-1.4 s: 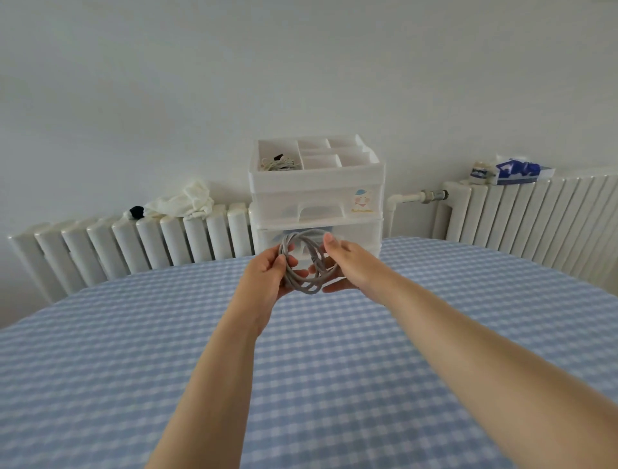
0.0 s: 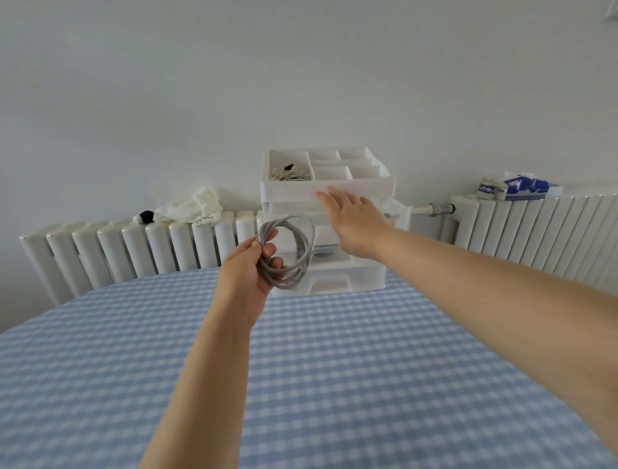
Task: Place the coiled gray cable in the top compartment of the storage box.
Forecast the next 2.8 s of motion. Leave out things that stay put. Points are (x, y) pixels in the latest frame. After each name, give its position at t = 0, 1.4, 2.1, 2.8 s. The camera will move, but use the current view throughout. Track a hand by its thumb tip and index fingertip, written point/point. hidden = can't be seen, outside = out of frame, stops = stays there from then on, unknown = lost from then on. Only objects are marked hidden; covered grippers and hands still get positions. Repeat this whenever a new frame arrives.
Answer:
coiled gray cable: (286, 252) (318, 219) hidden hidden
translucent white plastic drawer: (330, 228) (330, 246) (331, 243) (332, 219)
left hand: (258, 243)/(279, 233) (324, 199)/(311, 214) (323, 227)/(331, 217) (315, 200)/(304, 201)
right hand: (350, 226)/(320, 187) (340, 249)/(329, 219) (337, 248)/(325, 219) (353, 224)/(352, 203)

